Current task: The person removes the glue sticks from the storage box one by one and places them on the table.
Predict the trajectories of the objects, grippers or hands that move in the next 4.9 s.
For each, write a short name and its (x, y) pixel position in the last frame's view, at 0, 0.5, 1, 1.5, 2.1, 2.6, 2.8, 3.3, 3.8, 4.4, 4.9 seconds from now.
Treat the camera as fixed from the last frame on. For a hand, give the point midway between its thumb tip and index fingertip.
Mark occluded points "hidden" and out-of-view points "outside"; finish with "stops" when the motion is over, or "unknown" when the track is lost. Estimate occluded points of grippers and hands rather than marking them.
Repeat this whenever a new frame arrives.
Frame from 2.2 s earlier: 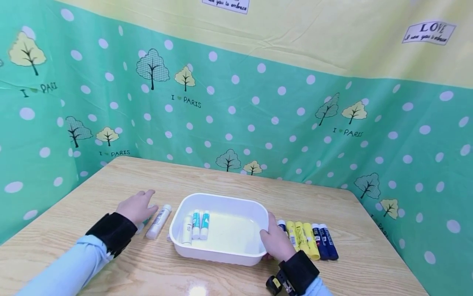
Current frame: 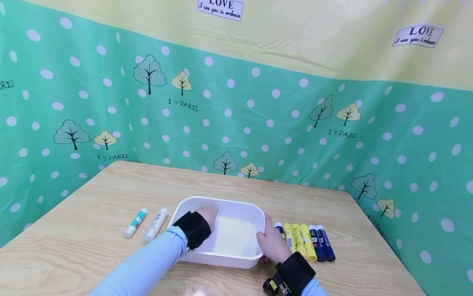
teal and white glue stick: hidden (211, 199) hidden hidden hidden hidden (195, 196) (151, 205) (132, 211) (127, 217) (127, 217)
left hand: (206, 227) (207, 229) (207, 229) (207, 229) (209, 226) (204, 199) (192, 197) (152, 204) (132, 210) (127, 213) (126, 215)

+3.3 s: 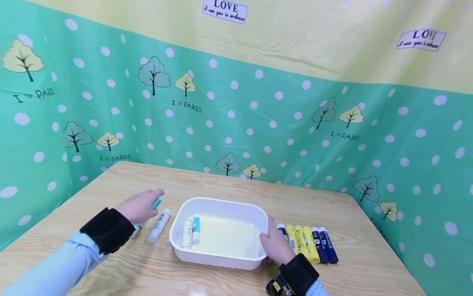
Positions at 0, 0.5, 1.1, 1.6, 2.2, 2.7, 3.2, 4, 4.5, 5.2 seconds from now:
teal and white glue stick: (154, 205) (136, 211) (131, 217) (131, 217) (131, 218) (130, 220) stops
left hand: (155, 204) (136, 210) (130, 213) (129, 215) (129, 215) (130, 209) (143, 188) (213, 194) (204, 223) (207, 221)

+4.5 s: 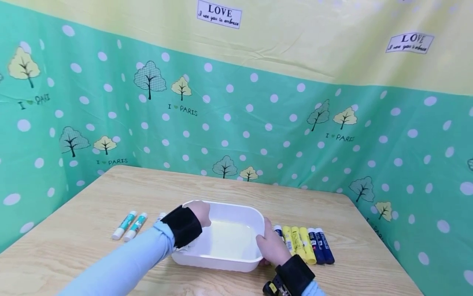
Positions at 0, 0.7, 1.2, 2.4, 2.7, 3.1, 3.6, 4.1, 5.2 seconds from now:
teal and white glue stick: hidden hidden hidden hidden hidden hidden hidden (185, 197) (116, 211)
left hand: (200, 225) (203, 223) (204, 222) (206, 223) (206, 224) (207, 226) (209, 222) (186, 199) (114, 210)

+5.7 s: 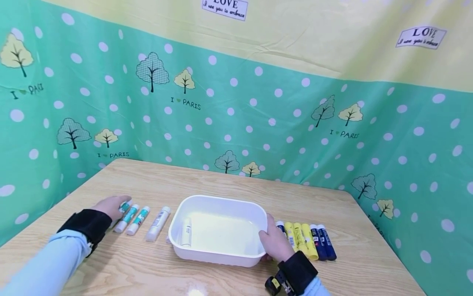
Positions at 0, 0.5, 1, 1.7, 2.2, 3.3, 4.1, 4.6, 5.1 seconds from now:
left hand: (119, 208) (121, 209) (121, 210) (123, 209) (123, 205) (209, 195) (196, 225) (206, 220) unknown

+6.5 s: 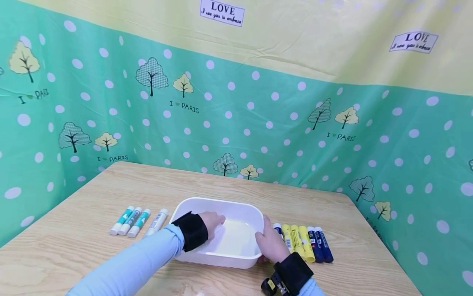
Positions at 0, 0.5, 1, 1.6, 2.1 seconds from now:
white glue stick: hidden (217, 218) (198, 201) (153, 199) (125, 199)
left hand: (212, 232) (214, 226) (196, 205) (150, 202) (121, 200)

